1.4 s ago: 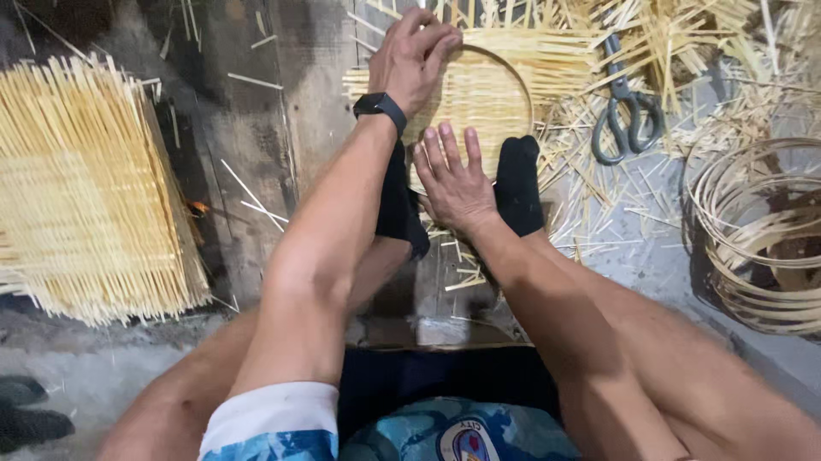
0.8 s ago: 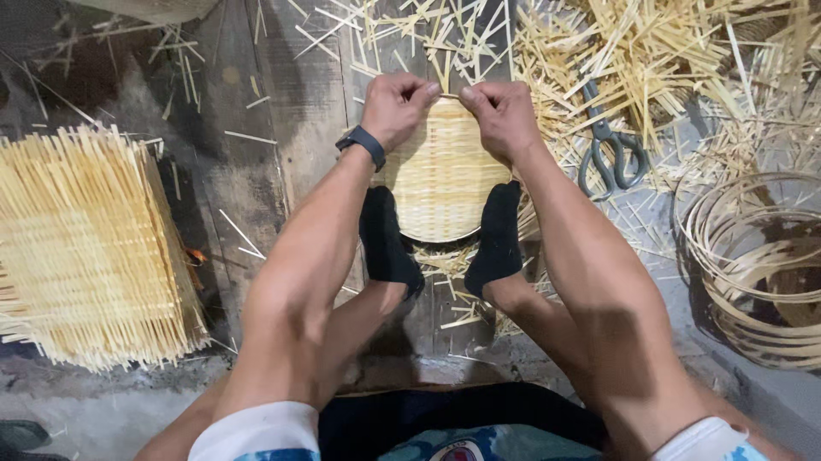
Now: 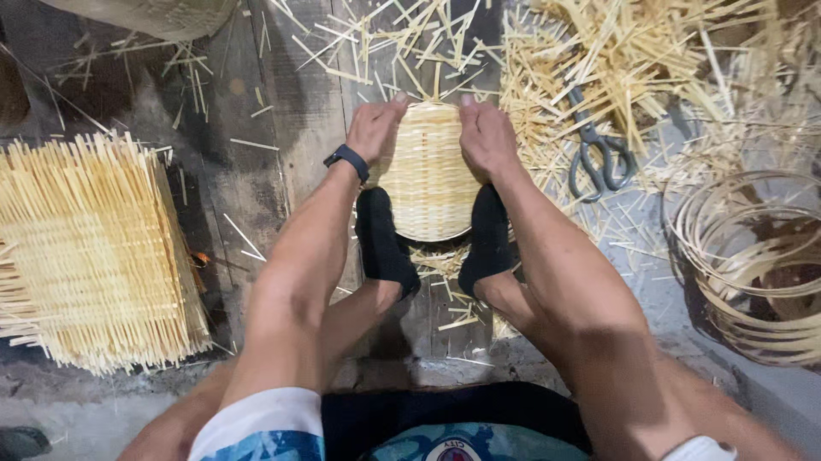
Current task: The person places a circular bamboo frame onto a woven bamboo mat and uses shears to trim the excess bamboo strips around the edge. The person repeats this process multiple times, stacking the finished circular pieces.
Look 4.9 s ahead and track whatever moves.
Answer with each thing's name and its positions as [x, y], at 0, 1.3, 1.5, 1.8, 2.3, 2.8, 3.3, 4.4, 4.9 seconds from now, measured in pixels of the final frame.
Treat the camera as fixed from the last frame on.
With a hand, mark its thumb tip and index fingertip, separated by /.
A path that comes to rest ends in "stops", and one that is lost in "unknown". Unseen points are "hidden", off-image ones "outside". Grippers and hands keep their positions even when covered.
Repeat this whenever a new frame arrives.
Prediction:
large metal shears: [589, 134] [588, 205] [571, 195] [542, 172] [516, 146] [528, 143] [524, 137] [512, 141] [525, 152]
round wooden mold with handle: hidden [439, 151] [447, 156] [443, 156] [447, 169] [442, 171] [436, 168] [429, 181] [433, 187]
woven bamboo mat: [431, 170] [437, 156] [447, 159] [442, 162] [446, 173] [443, 176] [437, 173] [429, 184] [433, 187]
left hand: [403, 97]/[390, 125] [468, 177]/[394, 125] [468, 190]/[417, 122] [461, 194]/[425, 121] [458, 206]/[441, 129] [444, 213]/[458, 132] [447, 190]/[425, 126] [457, 192]/[383, 154] [460, 204]/[392, 156]
right hand: [466, 96]/[469, 117] [569, 229]/[587, 236] [559, 217]/[582, 201] [537, 195]/[560, 165] [537, 162]/[562, 149] [544, 151]/[559, 144] [531, 155]/[556, 140] [526, 166]/[548, 139] [528, 174]/[560, 142]

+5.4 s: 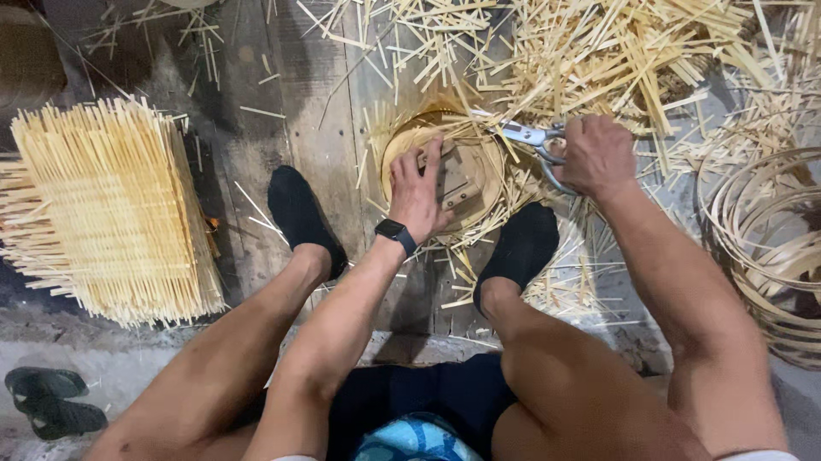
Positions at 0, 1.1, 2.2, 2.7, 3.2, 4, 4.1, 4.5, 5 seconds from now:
large metal shears: [536, 137] [526, 132] [632, 88] [631, 96] stops
round wooden mold with handle: [444, 174] [436, 175] [436, 185] [457, 189] [452, 190] [455, 177] [452, 174] [458, 172] [472, 158]
woven bamboo mat: [444, 174] [438, 175] [438, 182] [457, 187] [452, 190] [455, 177] [452, 174] [458, 172] [469, 147]
circular bamboo frame: [444, 174] [436, 175] [436, 182] [457, 187] [452, 190] [455, 177] [452, 174] [458, 172] [469, 147]
left hand: [447, 215]/[436, 137] [428, 221]/[468, 161] [426, 129]/[412, 114] [461, 127]/[455, 122] [402, 172]/[395, 169] [420, 212]/[427, 209] [419, 211]/[425, 208] [424, 209]/[429, 205] [438, 174]/[431, 149]
right hand: [545, 157]/[574, 136] [541, 148]/[565, 130] [597, 130]/[625, 122] [503, 170]/[512, 178] [506, 99]/[517, 84] [506, 197]/[512, 201] [505, 196]/[512, 200] [501, 197]/[513, 202] [491, 177]/[498, 162]

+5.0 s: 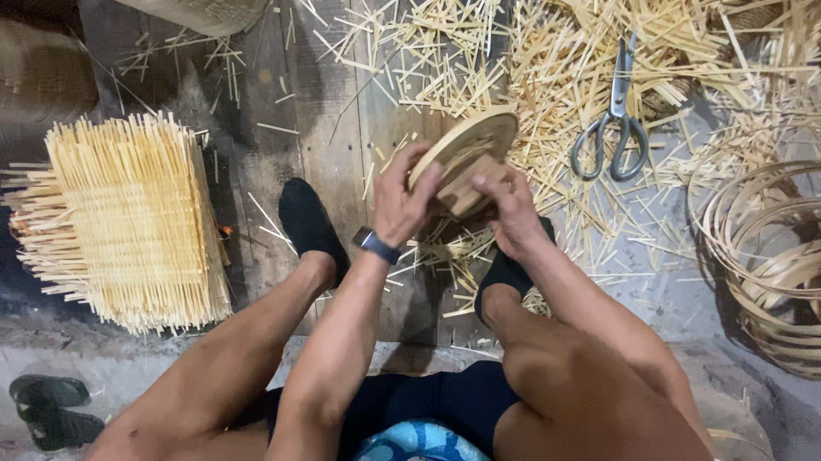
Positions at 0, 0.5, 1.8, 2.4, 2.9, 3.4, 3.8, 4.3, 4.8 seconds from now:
round wooden mold with handle: [464, 160] [549, 159] [582, 186] [586, 185] [584, 187] [445, 175] [431, 156] stops
woven bamboo mat: [462, 151] [426, 159] hidden hidden hidden hidden hidden hidden hidden
circular bamboo frame: [462, 151] [426, 159] hidden hidden hidden hidden hidden hidden hidden
woven bamboo mat: [137, 222] [137, 222] [137, 222] [137, 222] [137, 222] [137, 222] [137, 222] [103, 224] [45, 168]
left hand: [433, 173]/[427, 152] [366, 125]/[377, 146] unknown
right hand: [483, 178]/[490, 168] [572, 173]/[581, 149] [568, 187]/[623, 162] [570, 188]/[624, 162] [578, 185]/[627, 161] [518, 146]/[493, 152] [514, 171]/[498, 182] [514, 176]/[499, 189] [525, 167]/[509, 177]

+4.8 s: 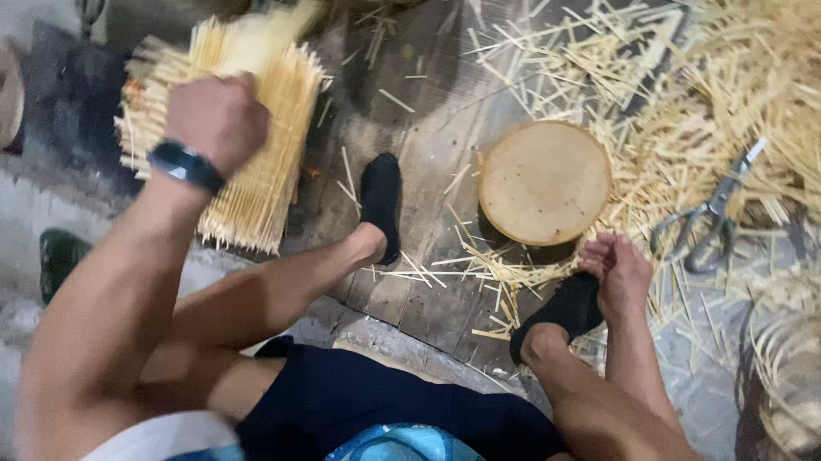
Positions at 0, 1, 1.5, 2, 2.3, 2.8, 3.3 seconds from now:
woven bamboo mat: [260, 58] [547, 189] [512, 184] [549, 203] stops
circular bamboo frame: hidden hidden outside [766, 205] [654, 201] [572, 199] [544, 202]
left hand: [257, 114]/[252, 115] [478, 163]/[477, 154] [461, 159]/[433, 115] [586, 129]/[598, 147] [549, 123]/[563, 139] [500, 128]/[497, 153] [484, 177]/[480, 168]
right hand: [625, 233]/[600, 235] [600, 218]/[608, 210] [729, 322]/[759, 319] [706, 325]/[708, 311] outside/[811, 227] [688, 206]/[672, 212] [604, 227]/[614, 221]

